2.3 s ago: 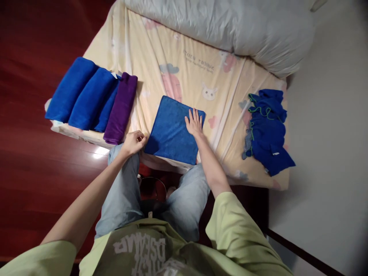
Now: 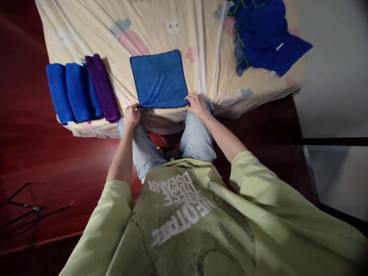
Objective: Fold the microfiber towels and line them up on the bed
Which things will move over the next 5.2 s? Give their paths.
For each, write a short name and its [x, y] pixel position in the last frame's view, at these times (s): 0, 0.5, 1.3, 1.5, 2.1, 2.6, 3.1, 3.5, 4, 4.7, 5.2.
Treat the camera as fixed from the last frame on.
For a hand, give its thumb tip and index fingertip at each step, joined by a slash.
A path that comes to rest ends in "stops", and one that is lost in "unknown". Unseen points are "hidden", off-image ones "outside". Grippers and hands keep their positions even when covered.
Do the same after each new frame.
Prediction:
small square teal-blue towel: [159, 80] [159, 80] [160, 81] [160, 81] [161, 86] stops
left hand: [139, 109]/[142, 105] [139, 110]/[143, 106] [142, 107]/[143, 102] [142, 105]/[142, 101] [141, 103]/[140, 102] [142, 106]/[140, 102] [142, 108]/[142, 102] [145, 108]/[141, 99] [145, 116]/[148, 105] [142, 114]/[148, 104] [142, 113]/[148, 105]
right hand: [183, 106]/[182, 100] [187, 102]/[185, 98] [186, 95]/[185, 91] [185, 95]/[184, 90] [182, 96]/[184, 91] [182, 98]/[184, 91] [184, 97]/[185, 93] [186, 97]/[186, 86] [182, 108]/[180, 97] [187, 102]/[181, 95] [186, 101]/[180, 97]

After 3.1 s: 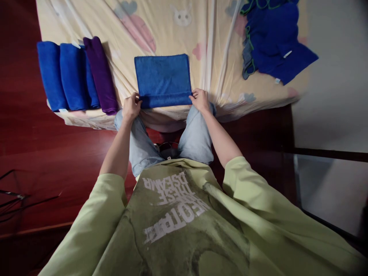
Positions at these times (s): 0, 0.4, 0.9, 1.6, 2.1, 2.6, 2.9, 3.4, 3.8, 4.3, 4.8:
small square teal-blue towel: [163, 81] [163, 81] [163, 81] [163, 80] [163, 80] [163, 81] [162, 86] [162, 90] stops
left hand: [142, 102]/[142, 95] [145, 102]/[142, 92] [145, 110]/[149, 99] [141, 108]/[148, 98] [141, 108]/[149, 99] [143, 104]/[148, 97] [139, 110]/[144, 102] [136, 101]/[137, 97] [138, 100]/[138, 96] [139, 103]/[139, 98] [146, 112]/[147, 99]
right hand: [187, 95]/[188, 91] [189, 95]/[190, 83] [184, 106]/[182, 94] [189, 100]/[184, 93] [188, 99]/[182, 94] [188, 100]/[183, 95] [191, 103]/[183, 99] [189, 95]/[187, 91] [187, 95]/[186, 90] [188, 97]/[186, 91] [185, 107]/[177, 96]

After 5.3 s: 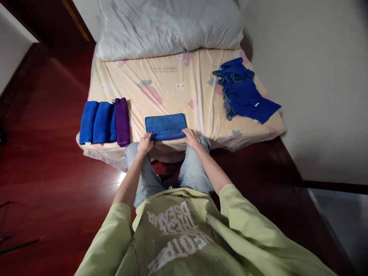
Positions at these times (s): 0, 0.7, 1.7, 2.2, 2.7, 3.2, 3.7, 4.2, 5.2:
small square teal-blue towel: [166, 127] [167, 130] [168, 132] [168, 132] [167, 131] [166, 126] [166, 124] [167, 124] [121, 119]
left hand: [151, 141]/[154, 133] [149, 134]/[150, 130] [151, 137]/[151, 133] [157, 141]/[158, 134] [151, 143]/[156, 133] [150, 129]/[148, 125] [149, 125]/[145, 123] [157, 132]/[155, 126] [125, 144]/[131, 140]
right hand: [186, 137]/[180, 132] [186, 129]/[185, 126] [185, 133]/[185, 127] [184, 137]/[180, 130] [187, 138]/[180, 130] [185, 126]/[185, 121] [182, 121]/[186, 119] [180, 130]/[177, 128] [130, 102]/[128, 105]

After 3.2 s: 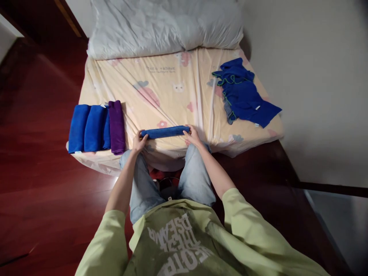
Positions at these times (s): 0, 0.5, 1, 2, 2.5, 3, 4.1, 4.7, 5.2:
small square teal-blue towel: [165, 132] [165, 129] [165, 129] [115, 125] [109, 129] stops
long royal-blue towel: [245, 100] [245, 100] [245, 100] [245, 100] [245, 100] [245, 100] [244, 98] [245, 97] [163, 119]
left hand: [147, 135]/[145, 131] [147, 130]/[142, 128] [155, 138]/[152, 131] [120, 153]/[126, 147] [129, 163]/[128, 153] [141, 162]/[134, 153] unknown
right hand: [184, 131]/[185, 125] [182, 126]/[185, 123] [179, 135]/[176, 133] [125, 106]/[123, 109] [149, 132]/[143, 127] [192, 152]/[187, 149] [229, 114]/[228, 110] [233, 106]/[231, 102] [147, 160]/[141, 154]

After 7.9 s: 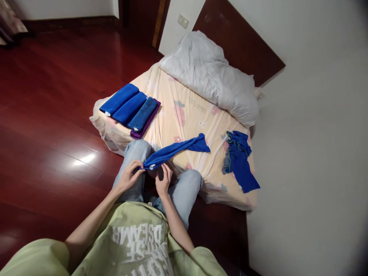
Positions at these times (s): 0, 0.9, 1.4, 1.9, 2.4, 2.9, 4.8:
long royal-blue towel: [175, 150] [136, 174] [111, 185] [124, 171] [146, 171] [192, 160] [207, 155]
right hand: [159, 173]/[160, 165] [177, 164]/[172, 162] [179, 162]/[175, 160] [212, 160]/[209, 159] [230, 168]/[229, 168] [263, 173]/[263, 174] [271, 172]/[267, 170]

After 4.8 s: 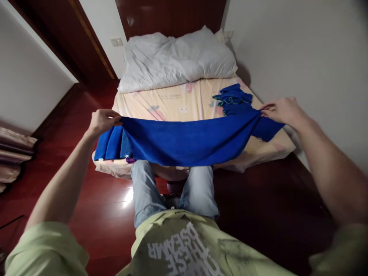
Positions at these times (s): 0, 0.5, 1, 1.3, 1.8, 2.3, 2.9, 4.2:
long royal-blue towel: [187, 141] [184, 106] [184, 138] [184, 137] [184, 140] [182, 136] [181, 133] [181, 136]
left hand: [121, 116]/[120, 116] [121, 125]/[121, 122] [139, 156]/[141, 159] [140, 147]/[142, 149] [145, 129]/[146, 128] [145, 122]/[142, 122] [153, 146]/[152, 140] [147, 163]/[149, 161]
right hand: [265, 111]/[260, 111] [244, 116]/[239, 114] [232, 151]/[228, 151] [230, 142]/[226, 141] [218, 121]/[219, 120] [221, 120]/[222, 119] [220, 140]/[219, 134] [184, 153]/[185, 153]

